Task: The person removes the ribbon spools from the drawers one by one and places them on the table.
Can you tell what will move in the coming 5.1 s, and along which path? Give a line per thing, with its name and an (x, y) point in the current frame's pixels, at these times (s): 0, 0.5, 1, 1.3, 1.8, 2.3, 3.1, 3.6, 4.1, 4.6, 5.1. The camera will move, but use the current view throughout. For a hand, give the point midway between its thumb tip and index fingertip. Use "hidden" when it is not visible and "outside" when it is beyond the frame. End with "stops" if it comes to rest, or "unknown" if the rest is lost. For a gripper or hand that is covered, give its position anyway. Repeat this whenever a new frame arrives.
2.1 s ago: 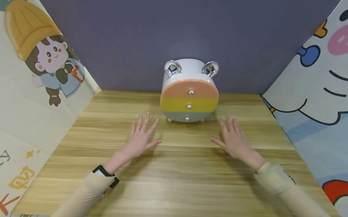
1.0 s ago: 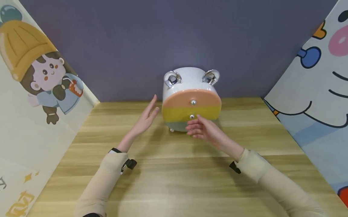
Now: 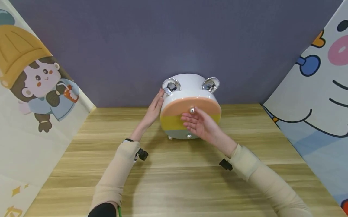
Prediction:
peach drawer with silver knob: (191, 107) (192, 107) (192, 109) (192, 110) (193, 112) (193, 114) (194, 119) (195, 120) (196, 122) (197, 123) (197, 125)
yellow ribbon spool: hidden hidden hidden hidden hidden (194, 104) (196, 109) (197, 111) (198, 114) (199, 116) (199, 118)
right hand: (191, 110) (192, 109) (192, 112) (193, 114) (194, 118) (194, 121) (196, 127) (197, 130) (198, 133) (200, 136) (200, 141)

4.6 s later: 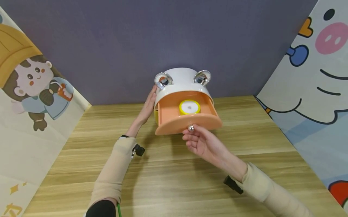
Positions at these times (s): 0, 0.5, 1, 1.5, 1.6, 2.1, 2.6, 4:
right hand: (191, 127) (191, 132) (190, 138) (201, 129) (199, 119) (190, 108) (190, 110) (195, 106)

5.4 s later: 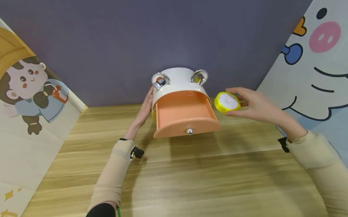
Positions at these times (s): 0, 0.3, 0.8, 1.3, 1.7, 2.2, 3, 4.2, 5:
yellow ribbon spool: (227, 102) (230, 109) (230, 121) (227, 130) (225, 136) (224, 139) (224, 141) stops
right hand: (229, 104) (232, 110) (232, 122) (228, 131) (226, 137) (225, 141) (225, 143) (226, 144) (197, 150)

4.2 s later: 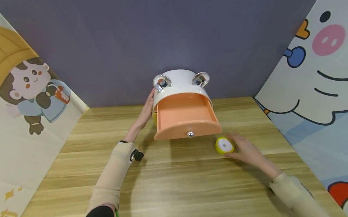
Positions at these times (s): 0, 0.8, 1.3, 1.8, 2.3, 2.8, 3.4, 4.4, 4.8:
peach drawer with silver knob: (187, 119) (187, 119) (187, 119) (187, 119) (186, 117) (186, 115) (186, 112) (184, 107) (184, 105)
right hand: (227, 147) (198, 153) (189, 140) (188, 139) (187, 135) (187, 130) (186, 124) (184, 115) (183, 113)

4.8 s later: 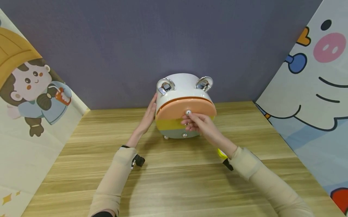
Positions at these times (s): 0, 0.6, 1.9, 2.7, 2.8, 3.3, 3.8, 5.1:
right hand: (187, 116) (186, 114) (187, 131) (185, 126) (185, 125) (185, 125) (186, 126) (188, 136)

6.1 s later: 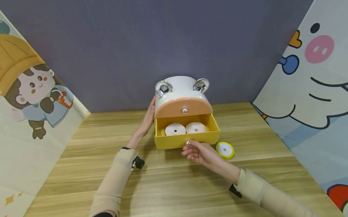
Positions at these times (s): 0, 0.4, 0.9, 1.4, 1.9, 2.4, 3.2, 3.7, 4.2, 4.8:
right hand: (188, 145) (188, 147) (187, 150) (188, 152) (188, 154) (187, 157) (175, 133) (176, 136) (174, 138) (177, 134)

